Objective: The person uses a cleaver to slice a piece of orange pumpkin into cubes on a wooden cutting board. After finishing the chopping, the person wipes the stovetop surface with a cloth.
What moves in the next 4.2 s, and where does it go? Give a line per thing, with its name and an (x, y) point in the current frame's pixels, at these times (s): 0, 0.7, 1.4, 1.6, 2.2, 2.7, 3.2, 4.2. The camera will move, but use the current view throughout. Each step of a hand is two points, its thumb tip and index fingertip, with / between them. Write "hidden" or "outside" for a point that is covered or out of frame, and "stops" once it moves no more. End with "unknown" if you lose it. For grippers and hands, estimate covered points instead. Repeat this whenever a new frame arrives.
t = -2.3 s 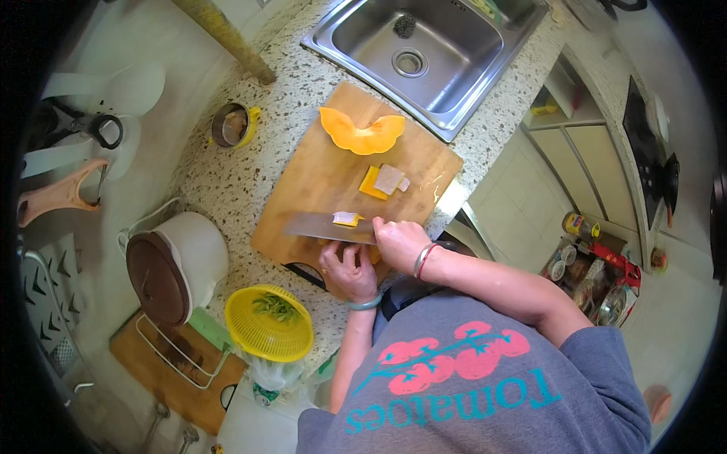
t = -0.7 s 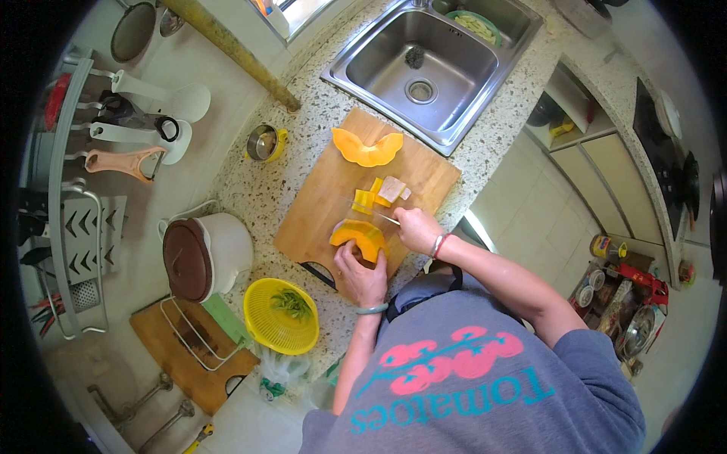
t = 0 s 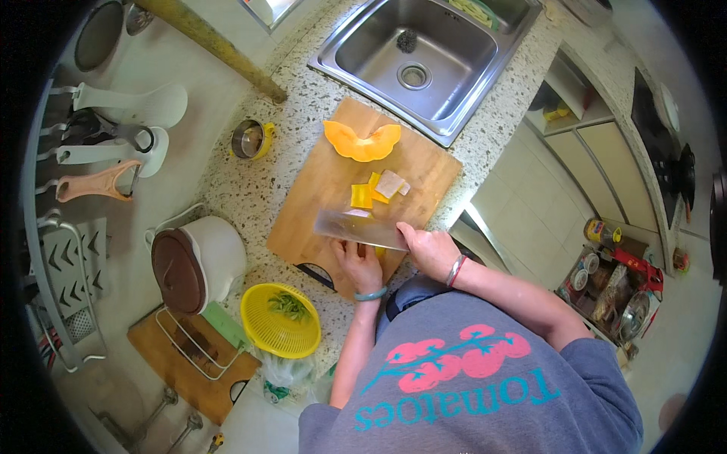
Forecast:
steel cleaver: (361, 229) (365, 235) (355, 231) (344, 222) (352, 222) (339, 212) (356, 220) (356, 240)
peeled orange pumpkin wedge: (366, 246) (365, 250) (364, 251) (363, 247) (366, 246) (363, 236) (364, 238) (362, 229)
left hand: (368, 239)/(359, 228) (368, 241)/(360, 226) (370, 243)/(364, 237) (372, 243)/(367, 238) (374, 242)/(371, 240) (375, 238)/(365, 232) (361, 250)/(354, 243) (360, 242)/(349, 232)
right hand: (412, 245)/(407, 229) (414, 255)/(413, 243) (403, 248)/(405, 240) (390, 240)/(393, 233) (398, 241)/(399, 231) (384, 228)/(385, 221) (404, 236)/(398, 225) (410, 252)/(408, 241)

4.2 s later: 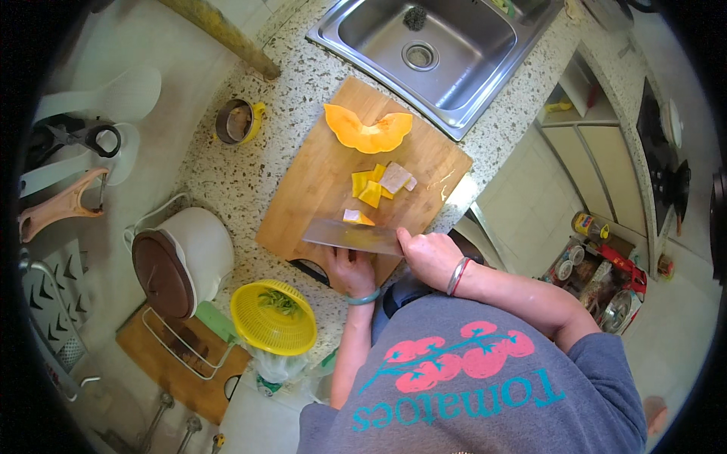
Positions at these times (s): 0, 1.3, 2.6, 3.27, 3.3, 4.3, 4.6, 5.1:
steel cleaver: (354, 237) (331, 223) (405, 201) (431, 191) (428, 192) (367, 335) (364, 371) (361, 355)
peeled orange pumpkin wedge: (361, 225) (355, 246) (326, 209) (323, 215) stops
bunch of pumpkin peels: (379, 184) (379, 184) (377, 180) (388, 176) (387, 178) (337, 340) (347, 371) (350, 349)
left hand: (358, 239)/(348, 228) (361, 239)/(354, 235) (338, 218)/(316, 200) (403, 181)/(374, 162) (405, 181)/(375, 162) (343, 352)/(318, 359) (349, 382)/(340, 374) (344, 379)/(340, 368)
right hand: (412, 252)/(410, 239) (385, 238)/(387, 230) (444, 231)/(446, 230) (445, 228)/(463, 232) (442, 228)/(460, 232) (402, 342)/(421, 336) (397, 365)/(410, 355) (399, 353)/(412, 345)

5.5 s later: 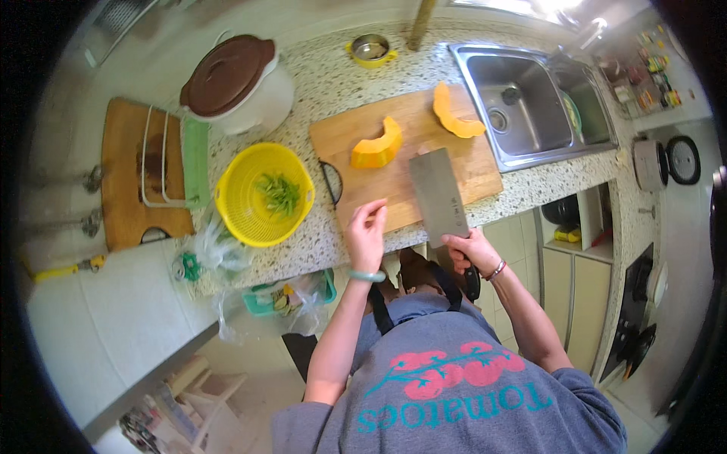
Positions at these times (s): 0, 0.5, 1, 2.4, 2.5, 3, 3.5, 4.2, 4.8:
steel cleaver: (438, 195) (451, 190) (372, 231) (482, 192) (486, 193) (499, 187) (469, 193) (443, 199) (441, 194)
pumpkin wedge with pale rind: (452, 117) (452, 117) (452, 117) (454, 117) (449, 120) (450, 167) (437, 174) (445, 173) (446, 174)
small pale strip of peel: (420, 153) (428, 168) hidden hidden hidden hidden hidden hidden hidden
left hand: (382, 210)/(380, 202) (428, 174)/(423, 160) (336, 229)/(331, 212) (444, 151)/(457, 132) (439, 139)/(454, 123) (448, 149)/(445, 154) (436, 157)/(433, 152) (438, 184)/(444, 170) (441, 187)/(446, 175)
right hand: (445, 237)/(453, 246) (452, 228)/(463, 237) (399, 269)/(423, 276) (477, 233)/(487, 251) (481, 233)/(488, 250) (490, 225)/(493, 240) (476, 232)/(474, 229) (460, 248)/(469, 226) (456, 249)/(469, 228)

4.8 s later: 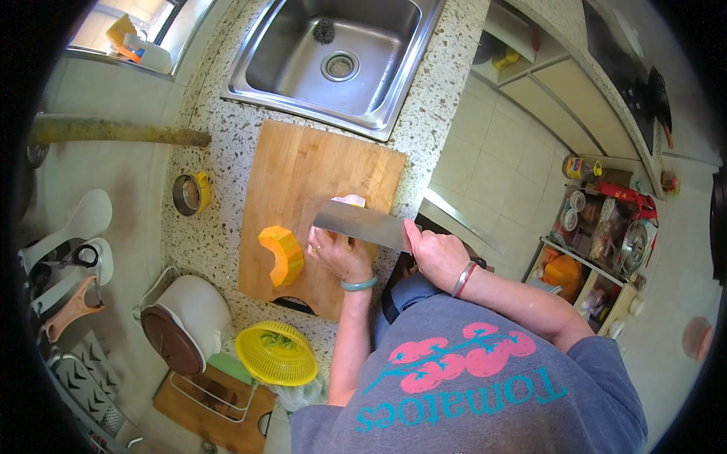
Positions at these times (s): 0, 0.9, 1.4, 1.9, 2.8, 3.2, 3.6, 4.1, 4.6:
steel cleaver: (362, 225) (345, 212) (340, 205) (352, 192) (356, 227) (355, 228) (352, 228) (322, 212) (351, 200)
pumpkin wedge with pale rind: (344, 216) (341, 220) (338, 219) (340, 214) (343, 216) (341, 216) (340, 214) (333, 227) (335, 216)
right hand: (421, 251)/(413, 220) (396, 235)/(395, 221) (390, 225)/(390, 215) (395, 209)/(390, 203) (414, 241)/(404, 220) (414, 237)/(410, 224) (413, 241)/(405, 218) (375, 220)/(378, 212) (395, 212)/(393, 209)

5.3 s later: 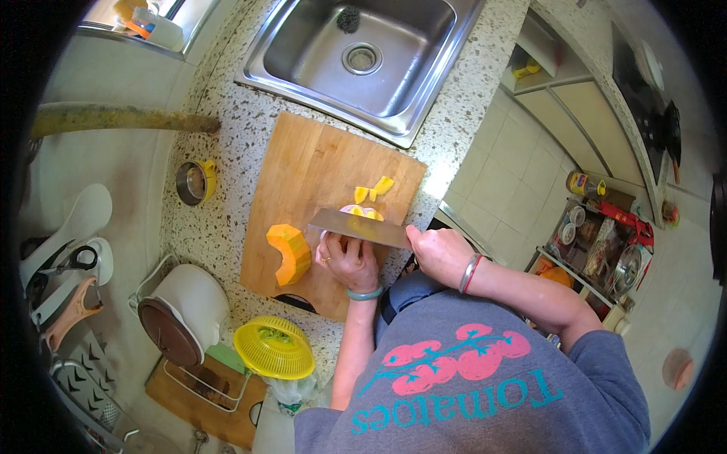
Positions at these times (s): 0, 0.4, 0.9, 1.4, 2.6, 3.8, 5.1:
steel cleaver: (361, 228) (361, 231) (348, 222) (336, 213) (361, 225) (348, 231) (362, 209)
pumpkin wedge with pale rind: (356, 221) (355, 222) (357, 227) (353, 229) (358, 227) (350, 230) (358, 236)
left hand: (363, 237)/(356, 226) (365, 236)/(358, 224) (365, 237)/(359, 226) (364, 231)/(359, 229) (365, 236)/(354, 225) (346, 236)/(337, 226) (348, 245)/(359, 230)
right hand: (421, 250)/(420, 239) (421, 253)/(420, 239) (402, 241)/(405, 233) (386, 226)/(389, 221) (412, 240)/(412, 235) (405, 251)/(405, 237) (398, 223)/(392, 214)

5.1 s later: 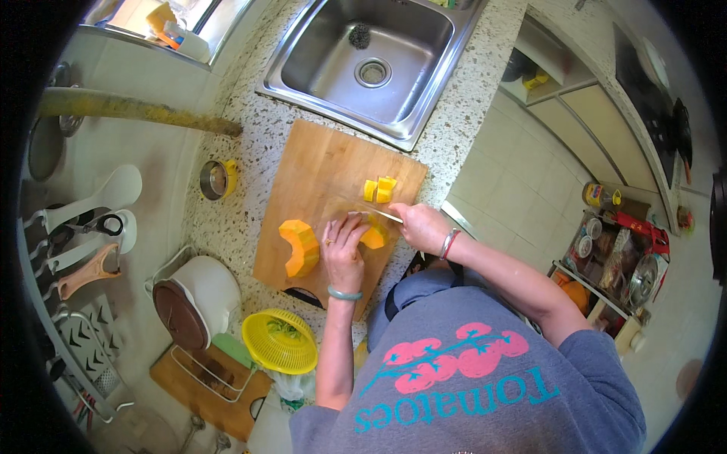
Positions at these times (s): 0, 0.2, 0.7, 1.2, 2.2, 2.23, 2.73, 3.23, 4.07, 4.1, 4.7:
steel cleaver: (369, 209) (360, 211) (363, 237) (362, 236) (334, 197) (337, 192) (357, 217) (378, 217) (361, 233) (361, 233) (355, 227)
pumpkin wedge with pale rind: (363, 233) (361, 229) (358, 224) (358, 223) (360, 229) (360, 227) (345, 232) (360, 226) stops
left hand: (354, 241)/(364, 227) (358, 239)/(360, 229) (366, 237)/(356, 227) (365, 236)/(357, 226) (366, 231)/(362, 233) (367, 232)/(362, 233) (385, 242)/(379, 237) (359, 235)/(347, 225) (361, 237)/(352, 224) stops
right hand: (402, 223)/(397, 214) (406, 230)/(405, 224) (418, 254)/(411, 234) (416, 253)/(416, 240) (378, 214)/(382, 214) (379, 213)/(382, 212) (404, 231)/(401, 226) (413, 238)/(412, 234) (417, 253)/(416, 245) (417, 253)/(417, 245) (402, 246)/(405, 238)

